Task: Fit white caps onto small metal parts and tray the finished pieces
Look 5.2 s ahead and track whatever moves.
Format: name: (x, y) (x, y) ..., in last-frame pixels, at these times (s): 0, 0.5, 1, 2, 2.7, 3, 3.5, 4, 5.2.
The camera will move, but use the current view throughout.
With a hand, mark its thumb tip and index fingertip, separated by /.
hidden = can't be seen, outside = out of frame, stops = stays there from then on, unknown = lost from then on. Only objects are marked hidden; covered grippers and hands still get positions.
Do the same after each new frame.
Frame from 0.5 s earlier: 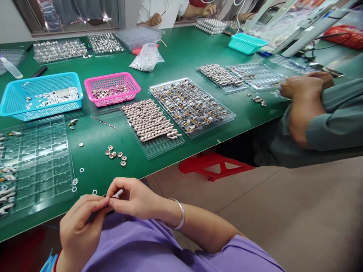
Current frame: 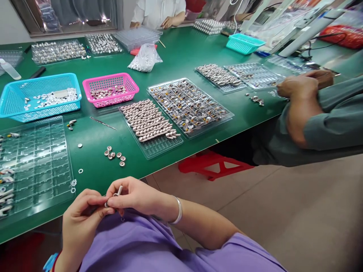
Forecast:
white earbud with metallic cap: (116, 195) (112, 201) (107, 206) (108, 208) (112, 200) (117, 205) (119, 207) (118, 203) (118, 203)
left hand: (113, 206)/(108, 204) (109, 207)/(105, 202) (109, 210)/(108, 203) (103, 204)/(109, 198) (106, 207)/(103, 205) (108, 209)/(107, 208) (110, 207)/(110, 211) (110, 211)/(112, 213) (113, 216)/(115, 202)
right hand: (105, 206)/(109, 204) (107, 204)/(109, 204) (111, 207)/(107, 206) (114, 214)/(107, 208) (113, 216)/(112, 199) (110, 214)/(113, 200) (110, 215)/(112, 204) (113, 211)/(109, 206) (115, 207)/(115, 202)

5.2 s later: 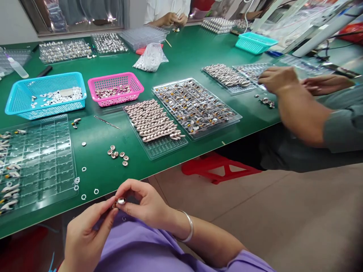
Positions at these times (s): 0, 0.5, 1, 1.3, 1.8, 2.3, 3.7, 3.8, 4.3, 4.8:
white earbud with metallic cap: (120, 202) (117, 203) (115, 204) (113, 205) (114, 209) (113, 212) (114, 218) (114, 221) stops
left hand: (115, 214)/(118, 201) (111, 209)/(115, 201) (112, 211)/(116, 202) (112, 210)/(113, 204) (114, 211)/(118, 231) (116, 215)/(115, 238) (116, 224)/(118, 245) (116, 226)/(117, 249) (117, 228)/(117, 252) (116, 229)/(118, 248)
right hand: (117, 206)/(117, 200) (118, 211)/(116, 204) (119, 207)/(114, 207) (119, 208)/(114, 210) (118, 217)/(116, 210) (118, 219)/(117, 213) (120, 218)/(120, 228) (119, 219)/(122, 229) (119, 223)/(122, 231) (120, 222)/(121, 231)

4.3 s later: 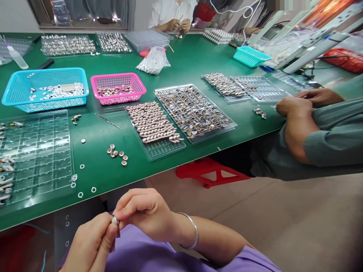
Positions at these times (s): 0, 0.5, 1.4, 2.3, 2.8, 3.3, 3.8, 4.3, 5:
white earbud with metallic cap: (115, 221) (116, 221) (122, 232) (117, 205) (170, 135) (168, 137) (177, 141) stops
white earbud with exposed wiring: (7, 161) (7, 161) (7, 161) (7, 161) (7, 161) (7, 161) outside (79, 204) (97, 202)
left hand: (116, 226)/(114, 251) (114, 227)/(116, 247) (128, 231)/(124, 258) (116, 199)/(121, 221) unknown
right hand: (119, 221)/(121, 229) (120, 221)/(120, 229) (119, 249)/(128, 232) (118, 213)/(114, 200) (171, 135)/(165, 136) (166, 138)/(163, 141) (125, 179)/(119, 182) (82, 207)/(81, 188) (100, 208)/(98, 200)

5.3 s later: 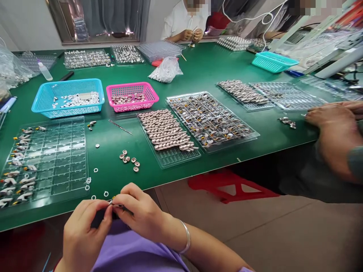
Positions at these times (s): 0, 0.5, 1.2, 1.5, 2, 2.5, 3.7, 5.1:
white earbud with exposed wiring: (116, 203) (117, 208) (126, 219) (128, 220) (128, 221) (127, 216) (129, 224) (137, 233)
left hand: (109, 208)/(110, 208) (111, 210)/(112, 215) (115, 224)/(115, 231) (114, 223)/(118, 233) (109, 227)/(118, 234) (105, 221)/(110, 222) (107, 228)/(116, 236) (121, 232)/(121, 245)
right hand: (116, 207)/(112, 207) (119, 208)/(118, 214) (122, 229)/(123, 227) (122, 230)/(124, 229) (122, 232)/(125, 231) (121, 223)/(125, 222) (123, 232)/(126, 233) (132, 248)/(132, 241)

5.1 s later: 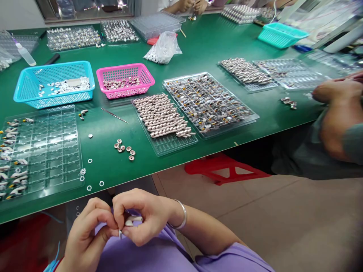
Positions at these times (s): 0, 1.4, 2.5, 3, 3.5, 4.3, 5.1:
white earbud with exposed wiring: (128, 224) (121, 227) (120, 228) (119, 226) (121, 213) (118, 204) (128, 178)
left hand: (114, 221)/(115, 234) (106, 224)/(112, 233) (107, 223)/(111, 234) (104, 224)/(109, 237) (97, 226)/(103, 231) (112, 208)/(111, 210) (94, 140)/(96, 141)
right hand: (125, 236)/(125, 230) (122, 236)/(128, 228) (120, 238)/(127, 228) (121, 237)/(132, 229) (124, 222)/(133, 216) (114, 210)/(120, 207) (123, 181)/(127, 180)

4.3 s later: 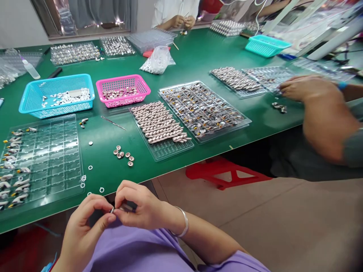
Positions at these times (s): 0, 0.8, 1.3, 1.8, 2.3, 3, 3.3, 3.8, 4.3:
white earbud with exposed wiring: (118, 209) (128, 184) (124, 188) (124, 191) (122, 195) (123, 198) (128, 196) (134, 194) (147, 174)
small white disc: (91, 143) (95, 144) (115, 189) (117, 190) (116, 194) (122, 195) (129, 193) (133, 194) (146, 173)
left hand: (112, 213)/(111, 215) (95, 147)/(97, 148) (113, 195)/(114, 188) (113, 195)/(114, 188) (114, 201)/(107, 190) (117, 198)/(105, 192) (121, 198)/(108, 192) (125, 202)/(110, 194) (128, 166)/(129, 165)
right hand: (114, 215)/(120, 212) (123, 186)/(127, 186) (119, 192)/(121, 193) (121, 194)/(123, 195) (117, 198)/(120, 199) (122, 202)/(122, 201) (128, 201)/(128, 200) (126, 197)/(129, 196) (140, 175)/(143, 176)

